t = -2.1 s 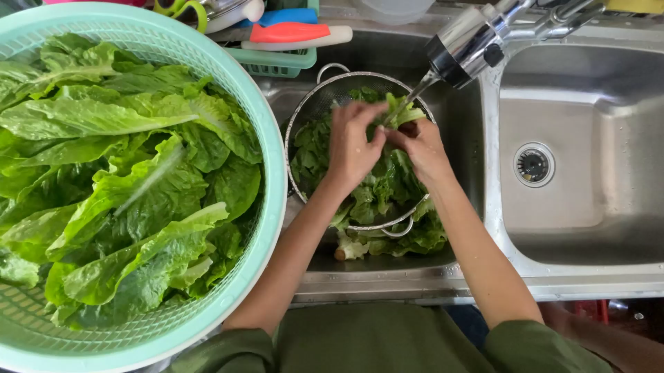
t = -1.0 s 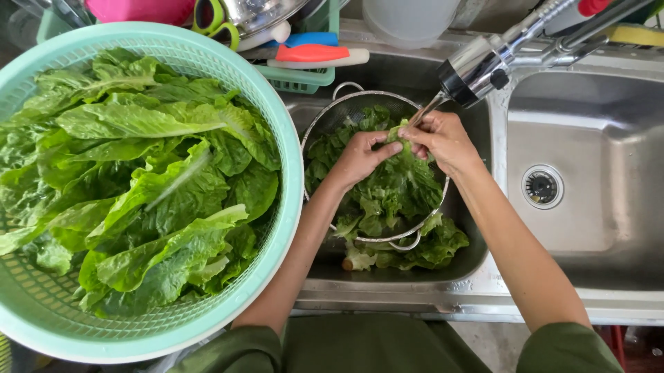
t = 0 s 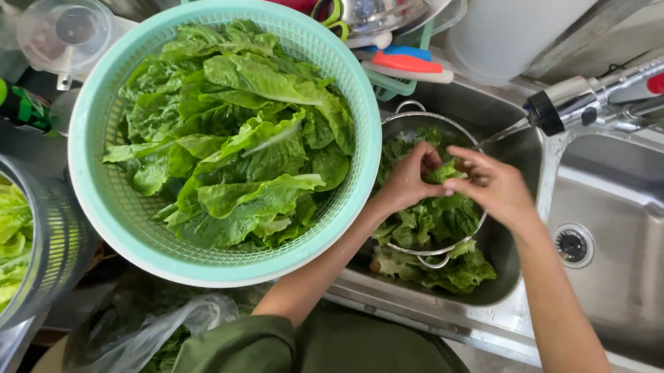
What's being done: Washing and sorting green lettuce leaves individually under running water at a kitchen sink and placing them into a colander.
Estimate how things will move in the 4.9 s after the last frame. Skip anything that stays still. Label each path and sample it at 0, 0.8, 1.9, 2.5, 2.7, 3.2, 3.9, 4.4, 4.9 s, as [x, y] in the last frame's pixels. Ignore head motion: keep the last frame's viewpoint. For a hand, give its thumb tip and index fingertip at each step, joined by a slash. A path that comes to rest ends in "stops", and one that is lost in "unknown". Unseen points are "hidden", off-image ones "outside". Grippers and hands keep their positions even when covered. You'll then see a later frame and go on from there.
crinkled green lettuce leaf: [446, 174] [398, 102] [244, 98] stops
broad green lettuce leaf: hidden hidden [450, 205] [460, 194] [452, 189] [455, 194] [449, 192] [444, 185] [440, 183]
left hand: [453, 193]/[436, 161] [415, 200]/[411, 190] [473, 178]/[468, 178] [463, 172]/[461, 160] [453, 168]/[451, 167] [457, 166]/[457, 162] [457, 154]/[456, 151] [459, 166]/[447, 153] [444, 166]/[434, 166]
right hand: [456, 178]/[456, 150] [426, 87]/[444, 57] [465, 189]/[468, 171] [466, 155]/[470, 151] [455, 161]/[460, 158] [467, 164]/[468, 157] [453, 171]/[450, 180] [452, 181]/[449, 190] [437, 204]/[445, 201]

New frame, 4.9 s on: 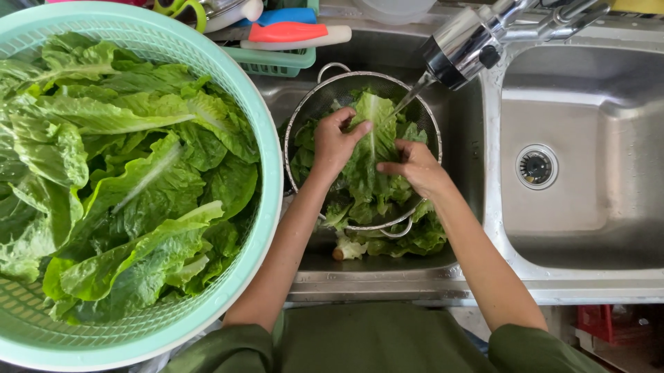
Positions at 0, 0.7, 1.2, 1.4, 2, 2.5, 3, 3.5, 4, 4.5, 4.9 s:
broad green lettuce leaf: [372, 143] [371, 164] [394, 163] [395, 158] [404, 147] [408, 139] [399, 127] [381, 150] [376, 139] [375, 118] [369, 113]
left hand: [370, 124]/[361, 126] [369, 144]/[362, 135] [384, 124]/[383, 117] [384, 111]/[382, 111] [390, 108]/[391, 107] [398, 131]/[391, 126] [389, 143]/[384, 128] [373, 158]/[368, 150] [371, 142]/[362, 134] [378, 132]/[369, 123] [377, 136]/[371, 133]
right hand: [376, 166]/[384, 159] [378, 115]/[377, 118] [392, 132]/[393, 131] [389, 146]/[389, 135] [402, 136]/[401, 128] [405, 125]/[403, 115] [407, 117]/[406, 110] [389, 120]/[388, 110] [377, 129]/[379, 125] [380, 140]/[381, 122] [383, 132]/[386, 122]

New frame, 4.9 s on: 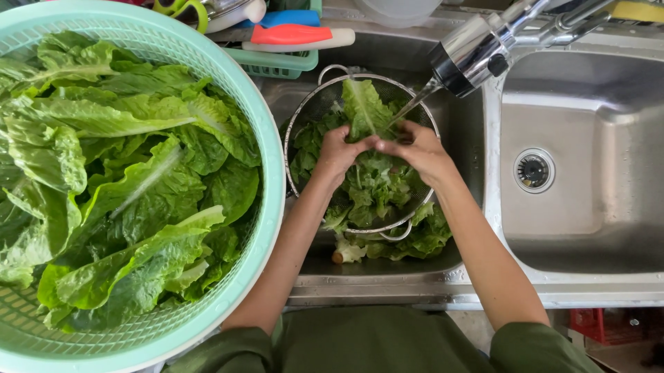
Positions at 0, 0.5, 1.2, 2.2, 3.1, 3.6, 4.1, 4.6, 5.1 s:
broad green lettuce leaf: [369, 116] [375, 119] [389, 127] [384, 164] [397, 148] [402, 152] [398, 138] [379, 148] [380, 127]
left hand: [377, 140]/[370, 136] [368, 134]/[374, 137] [369, 148]/[354, 121] [374, 122]/[374, 123] [385, 125]/[385, 116] [403, 130]/[389, 137] [383, 152]/[383, 137] [366, 156]/[361, 136] [374, 142]/[373, 135]
right hand: [384, 136]/[386, 126] [374, 144]/[388, 135] [395, 137]/[397, 128] [387, 139]/[387, 132] [407, 135]/[404, 119] [411, 140]/[408, 122] [407, 133]/[408, 113] [391, 117]/[390, 114] [385, 142]/[381, 131]

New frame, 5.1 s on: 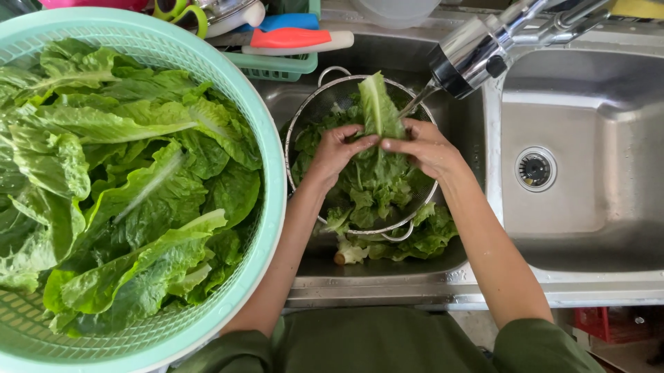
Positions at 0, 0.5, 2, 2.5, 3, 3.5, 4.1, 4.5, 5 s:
crinkled green lettuce leaf: [52, 162] [52, 162] [52, 162] [52, 162] [52, 162] [52, 162] [52, 162] [8, 160] outside
broad green lettuce leaf: [380, 126] [376, 116] [388, 114] [392, 116] [384, 134] [416, 128] [416, 117] [280, 55] outside
left hand: [374, 141]/[374, 135] [386, 137]/[380, 130] [391, 109]/[391, 102] [392, 121]/[386, 105] [381, 136]/[382, 125] [416, 151]/[411, 131] [334, 222]/[337, 189] [19, 175]/outside outside
right hand: [385, 141]/[381, 130] [384, 140]/[390, 125] [382, 150]/[380, 142] [405, 130]/[405, 106] [385, 118]/[387, 117] [429, 121]/[431, 111] [449, 119]/[456, 111] [335, 66]/[335, 48] outside

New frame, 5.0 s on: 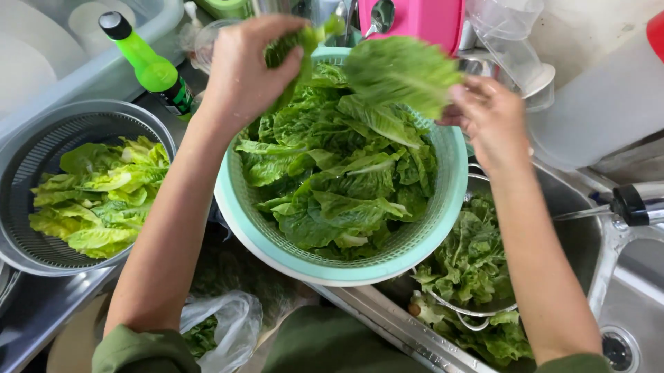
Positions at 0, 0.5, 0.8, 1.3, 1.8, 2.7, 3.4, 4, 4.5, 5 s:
crinkled green lettuce leaf: [290, 57] [297, 113] stops
broad green lettuce leaf: [403, 75] [391, 106] [389, 118] stops
pale-ribbed lettuce leaf: hidden hidden hidden hidden hidden hidden hidden [543, 294] [505, 268] [519, 278]
bunch of lettuce leaves: [469, 254] [469, 254] [469, 254] [469, 254] [502, 268] [508, 255] [502, 249] [513, 282] stops
left hand: [298, 45]/[298, 18] [366, 206]/[376, 182] [360, 192]/[372, 177] [432, 275]/[449, 262] [501, 297]/[472, 248] [489, 243]/[465, 226] [485, 246]/[468, 215] [526, 281]/[540, 267] [493, 261]/[493, 255] [511, 278]/[531, 246]
right hand: [454, 88]/[454, 78] [426, 126]/[427, 116] [445, 220]/[436, 196] [518, 267]/[514, 261] [465, 324]/[485, 314] [468, 308]/[479, 281] [480, 279]/[490, 267] [555, 281]/[548, 278] [522, 273]/[529, 257] [526, 276]/[533, 273]

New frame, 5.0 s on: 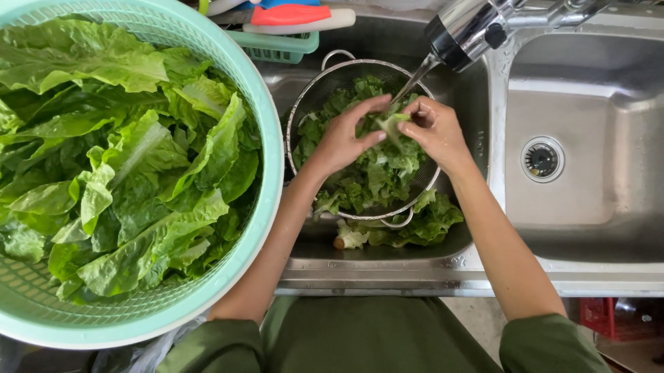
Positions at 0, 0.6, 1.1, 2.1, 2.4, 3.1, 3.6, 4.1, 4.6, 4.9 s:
pale-ribbed lettuce leaf: [392, 135] [378, 151] [395, 141] [384, 122] [385, 119] [377, 104] [369, 102] [369, 105] [374, 116] [381, 136]
left hand: [385, 141]/[384, 95] [374, 105]/[376, 106] [403, 113]/[396, 113] [379, 112]/[376, 110] [381, 120]/[379, 112] [379, 121]/[377, 96] [369, 115]/[365, 105] [370, 118]/[366, 106] [379, 144]/[378, 124] [383, 122]/[377, 113]
right hand: [399, 127]/[403, 120] [383, 126]/[382, 115] [413, 115]/[409, 100] [390, 113]/[387, 100] [392, 124]/[388, 106] [395, 122]/[395, 126] [378, 131]/[382, 118] [400, 116]/[389, 121] [373, 113]/[379, 102] [390, 110]/[385, 108]

